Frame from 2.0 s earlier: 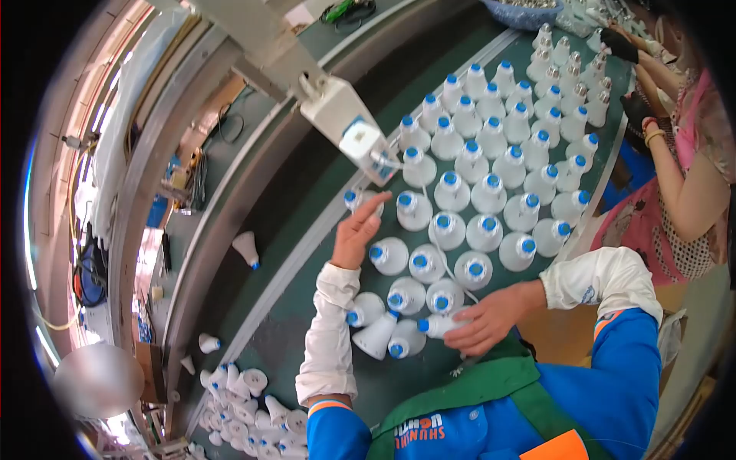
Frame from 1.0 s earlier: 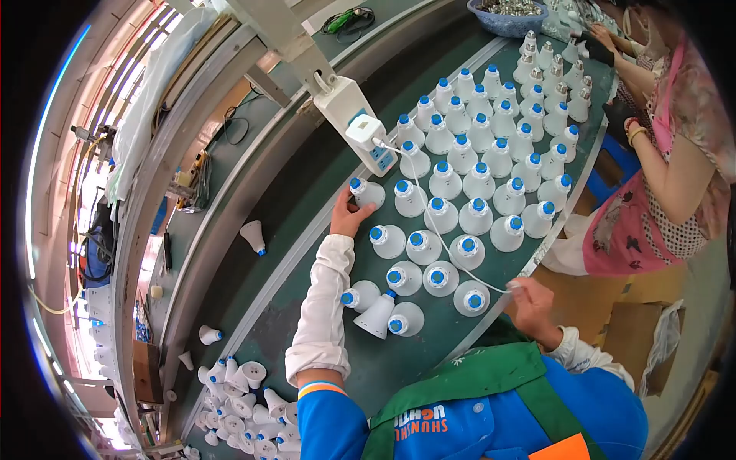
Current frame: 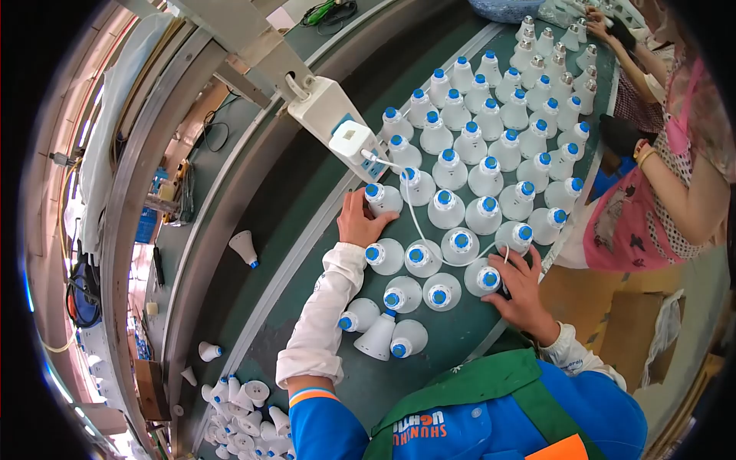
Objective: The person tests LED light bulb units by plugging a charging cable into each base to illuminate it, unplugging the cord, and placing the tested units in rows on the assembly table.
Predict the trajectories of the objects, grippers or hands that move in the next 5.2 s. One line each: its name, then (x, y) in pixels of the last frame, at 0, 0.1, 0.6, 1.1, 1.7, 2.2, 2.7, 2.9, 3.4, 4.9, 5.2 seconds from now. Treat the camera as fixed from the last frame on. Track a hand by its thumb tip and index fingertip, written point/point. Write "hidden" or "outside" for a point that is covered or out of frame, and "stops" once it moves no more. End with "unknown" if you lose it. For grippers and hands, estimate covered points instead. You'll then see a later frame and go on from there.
white charging cable: (421, 236) (421, 236) (419, 239) (426, 244) (444, 249) (431, 236) (428, 353) (426, 341) (391, 325) (408, 352) (407, 332)
white bulb with blue cap: (359, 315) (359, 315) (359, 315) (359, 315) (362, 296) (374, 251) (367, 257) stops
white bulb with blue cap: (376, 336) (376, 336) (376, 336) (376, 336) (379, 326) (393, 283) (399, 290) (373, 294) (392, 287) stops
white bulb with blue cap: (407, 339) (407, 339) (407, 339) (407, 339) (413, 336) (426, 306) stops
white bulb with blue cap: (401, 296) (401, 296) (401, 296) (401, 296) (400, 289) (412, 250) stops
white bulb with blue cap: (442, 293) (442, 293) (442, 293) (442, 293) (441, 296) (444, 272) stops
left hand: (393, 215)/(370, 189) (396, 212)/(374, 187) (395, 209)/(379, 180) (320, 286)/(313, 257) (409, 351)/(346, 309) (416, 323)/(359, 265) (390, 303)/(393, 280) (382, 304)/(360, 286) (386, 315)/(353, 295) (363, 396)/(325, 378) (366, 372)/(340, 373)
right hand: (486, 299)/(491, 263) (487, 293)/(492, 257) (485, 292)/(495, 256) (484, 307)/(506, 261) (453, 333)/(447, 319) (454, 312)/(448, 293) (403, 436)/(381, 445) (397, 435)/(380, 439) (375, 442)/(362, 440) (394, 435)/(392, 427) (390, 423)/(399, 417)

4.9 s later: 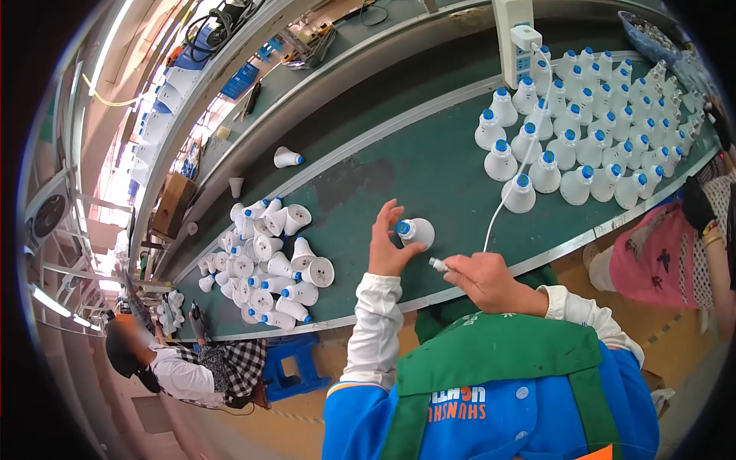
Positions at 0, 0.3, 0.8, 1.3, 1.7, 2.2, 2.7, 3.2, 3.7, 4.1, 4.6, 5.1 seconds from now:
white charging cable: (513, 184) (515, 173) (516, 159) (523, 146) (523, 147) (524, 146) (523, 147) (511, 152) (516, 151) (516, 151) (516, 144) (525, 146)
white bulb with blue cap: (416, 232) (419, 230) (412, 222) (413, 225) (403, 224) (384, 209) (412, 237) (418, 239) (423, 239) (424, 239) (423, 238) (430, 240)
left hand: (422, 243)/(401, 203) (434, 227)/(410, 215) (424, 229)/(405, 209) (415, 237)/(406, 211) (407, 228)/(389, 208) (397, 210)/(386, 193) (391, 224)/(409, 221) (431, 245)/(408, 229) (431, 250)/(415, 225) stops
right hand: (445, 279)/(446, 271) (442, 271)/(451, 273) (466, 246)/(474, 249) (469, 250)/(480, 253) (467, 253)/(478, 254) (468, 254)/(478, 255) (460, 258)/(463, 253) (439, 243)/(443, 245) (441, 241)/(447, 249) (440, 243)/(446, 252) (436, 239)/(444, 246) (447, 256)/(456, 255)

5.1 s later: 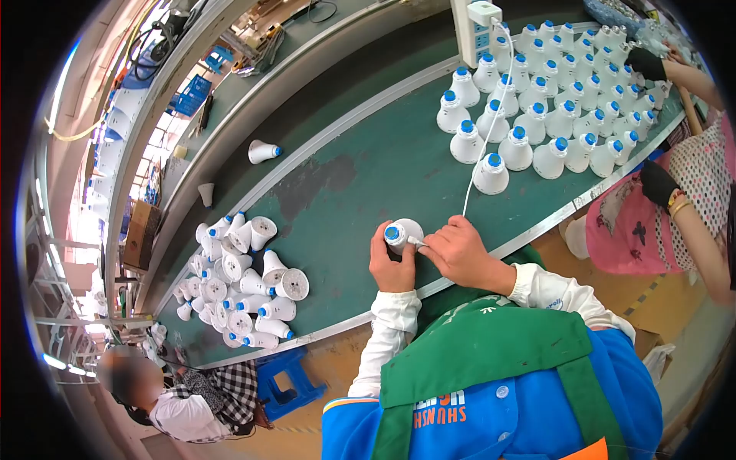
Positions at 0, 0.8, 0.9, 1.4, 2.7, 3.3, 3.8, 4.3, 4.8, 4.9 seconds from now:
white charging cable: (492, 124) (492, 125) (492, 123) (492, 124) (496, 116) (493, 114) (480, 128) (484, 120) (478, 122) (476, 122)
white bulb with blue cap: (403, 236) (405, 236) (404, 235) (404, 234) (429, 92) stops
white bulb with blue cap: (263, 151) (263, 151) (263, 151) (263, 151) (263, 151) (271, 138) (343, 209) (382, 234) stops
left hand: (407, 241)/(387, 222) (410, 239)/(390, 222) (410, 239)/(390, 222) (410, 239)/(390, 222) (378, 108)/(366, 89) (282, 145)/(274, 133) (373, 207)/(353, 183) (398, 240)/(378, 217) stops
right hand: (424, 250)/(433, 248) (424, 252)/(433, 252) (424, 251)/(433, 252) (425, 251)/(432, 251) (454, 249)/(468, 253) (450, 246)/(460, 250) (431, 245)/(437, 243) (408, 231)/(413, 235) (403, 234)/(407, 240) (402, 235)/(407, 241)

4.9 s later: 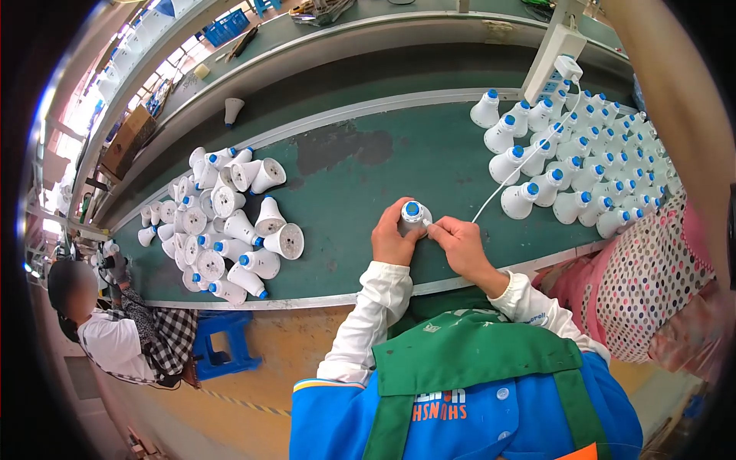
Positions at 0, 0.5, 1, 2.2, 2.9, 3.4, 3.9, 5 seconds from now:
white charging cable: (536, 152) (530, 151) (529, 161) (541, 153) (548, 149) (534, 157) (538, 154) (516, 171)
white bulb with blue cap: (415, 216) (412, 215) (416, 218) (416, 217) (424, 184) (474, 123) stops
white bulb with blue cap: hidden hidden hidden hidden hidden hidden (262, 172) (387, 193)
left hand: (418, 229)/(407, 200) (421, 229)/(408, 199) (420, 228)/(406, 201) (417, 225)/(407, 202) (431, 189)/(417, 166) (466, 135)/(449, 102) (265, 188)/(260, 155) (372, 208)/(386, 168)
right hand: (431, 226)/(431, 233) (426, 221)/(428, 230) (434, 236)/(440, 239) (433, 234)/(440, 241) (464, 242)/(473, 250) (463, 246)/(474, 252) (461, 249)/(474, 256) (457, 251)/(465, 254)

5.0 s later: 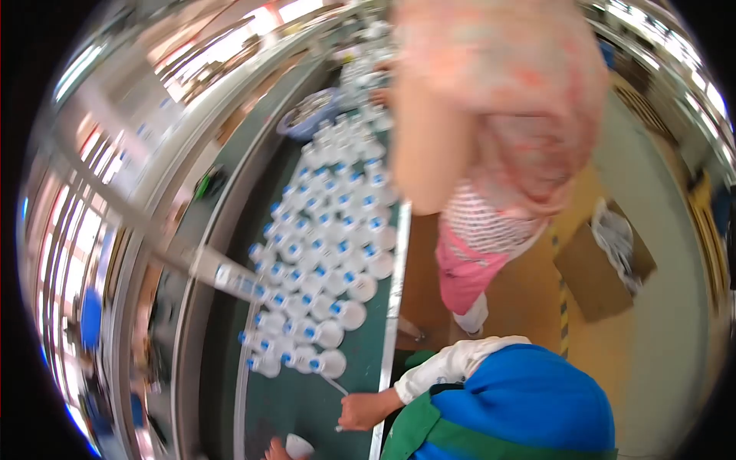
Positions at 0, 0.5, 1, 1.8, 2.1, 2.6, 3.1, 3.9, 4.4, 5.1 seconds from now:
white charging cable: (301, 359) (300, 354) (298, 350) (285, 337) (287, 340) (288, 343) (286, 344) (288, 343) (287, 341) (284, 334)
white bulb with blue cap: (297, 447) (302, 438) (307, 428) (305, 432) (307, 430) stops

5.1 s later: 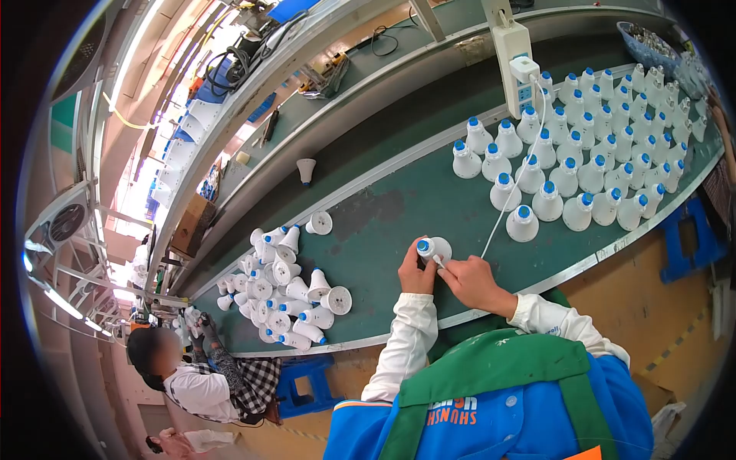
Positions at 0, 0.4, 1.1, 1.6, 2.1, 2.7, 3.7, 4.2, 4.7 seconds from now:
white charging cable: (528, 163) (520, 170) (448, 115) (421, 80) (447, 94) (480, 118) (525, 173) stops
white bulb with blue cap: (434, 251) (444, 209) (467, 190) stops
white bulb with blue cap: (306, 170) (306, 170) (306, 170) (310, 160) (325, 158) (393, 207) (417, 251) (421, 257) (421, 256)
left hand: (437, 256)/(424, 238) (449, 214)/(434, 197) (364, 213)/(348, 192) (320, 170)/(299, 165) (332, 170)/(313, 162) (389, 229)/(386, 206) (434, 260)/(418, 235) (436, 263)/(422, 233) (403, 248)/(434, 243)
right hand: (442, 271)/(451, 277) (471, 265)/(475, 271) (386, 268)/(369, 250) (344, 185)/(340, 186) (351, 184)/(347, 181) (380, 285)/(371, 227) (447, 272)/(452, 276) (451, 256)/(454, 265) (450, 258)/(452, 266)

